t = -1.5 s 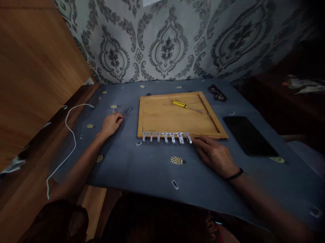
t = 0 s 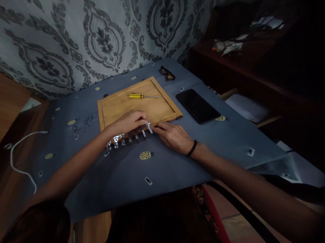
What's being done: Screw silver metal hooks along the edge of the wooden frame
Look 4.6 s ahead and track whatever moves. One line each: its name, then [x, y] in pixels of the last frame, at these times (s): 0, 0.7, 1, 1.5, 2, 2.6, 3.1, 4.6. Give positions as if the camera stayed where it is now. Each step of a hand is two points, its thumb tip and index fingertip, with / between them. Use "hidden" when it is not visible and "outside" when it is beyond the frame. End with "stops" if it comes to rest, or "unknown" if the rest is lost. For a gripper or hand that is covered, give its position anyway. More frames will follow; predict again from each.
left hand: [147, 122]/[141, 124] [148, 123]/[143, 126] [148, 122]/[142, 125] [148, 123]/[143, 125] [144, 121]/[139, 122] [152, 135]/[144, 128] stops
right hand: [158, 131]/[148, 129] [157, 131]/[149, 130] [158, 131]/[149, 130] [158, 131]/[149, 130] [158, 131]/[148, 130] [157, 132]/[148, 129] [157, 132]/[148, 129] [140, 96]/[140, 97]

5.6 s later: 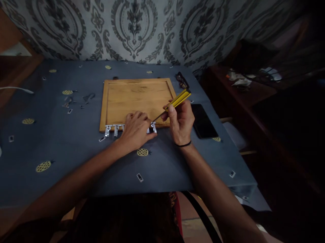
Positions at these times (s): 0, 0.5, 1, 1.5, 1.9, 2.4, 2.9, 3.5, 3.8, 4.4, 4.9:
right hand: [171, 106]/[168, 105] [167, 107]/[165, 107] [164, 107]/[166, 107] [166, 107]/[165, 105] [165, 107]/[165, 107] [158, 106]/[164, 103] [170, 102]/[167, 105] [167, 106]/[164, 108] stops

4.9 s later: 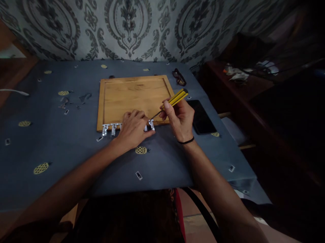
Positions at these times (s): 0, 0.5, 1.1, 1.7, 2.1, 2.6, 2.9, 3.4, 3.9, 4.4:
yellow-handled screwdriver: [169, 104] [168, 104] [164, 104] [162, 104] [163, 105] [154, 103] [153, 102] [158, 103] [164, 102] [162, 103]
right hand: [164, 103]/[162, 104] [163, 103]/[161, 105] [152, 105]/[159, 107] [155, 104]/[162, 105] [161, 104]/[157, 98] [146, 105]/[153, 100] [144, 102]/[152, 101] [153, 104]/[157, 103] [157, 100]/[167, 101] [156, 103]/[165, 102]

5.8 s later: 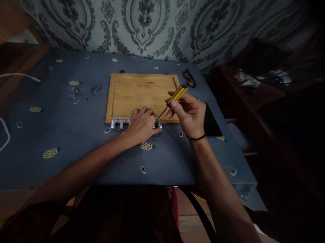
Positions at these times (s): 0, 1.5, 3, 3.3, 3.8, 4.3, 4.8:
right hand: [169, 101]/[168, 98] [167, 103]/[180, 105] [165, 107]/[175, 104] [171, 102]/[182, 103] [170, 100]/[178, 101] [169, 101]/[178, 103] [168, 101]/[176, 103]

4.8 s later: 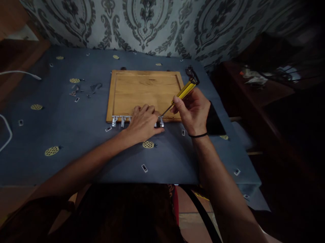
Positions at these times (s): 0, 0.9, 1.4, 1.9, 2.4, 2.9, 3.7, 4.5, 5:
yellow-handled screwdriver: [178, 99] [184, 98] [179, 100] [178, 100] [178, 101] [179, 99] [188, 97] [184, 98] [187, 98]
right hand: [170, 98]/[179, 101] [179, 94]/[185, 98] [174, 97]/[180, 99] [168, 101]/[174, 95] [173, 100]/[174, 101] [172, 99]/[176, 97] [183, 89]/[184, 99] [179, 91]/[181, 100] [183, 91]/[182, 99]

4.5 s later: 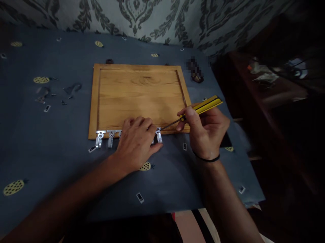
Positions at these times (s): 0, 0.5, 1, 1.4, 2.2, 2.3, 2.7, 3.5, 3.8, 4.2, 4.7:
yellow-handled screwdriver: [189, 114] [195, 117] [189, 118] [183, 120] [174, 119] [175, 118] [174, 118] [188, 121] [185, 121] stops
right hand: [185, 105]/[184, 113] [191, 109]/[188, 115] [182, 112]/[180, 118] [174, 119]/[173, 114] [177, 119]/[170, 107] [174, 118]/[172, 111] [174, 119]/[173, 108] [185, 117]/[200, 119] [183, 120]/[196, 120] [178, 122]/[188, 121] [181, 122]/[183, 111]

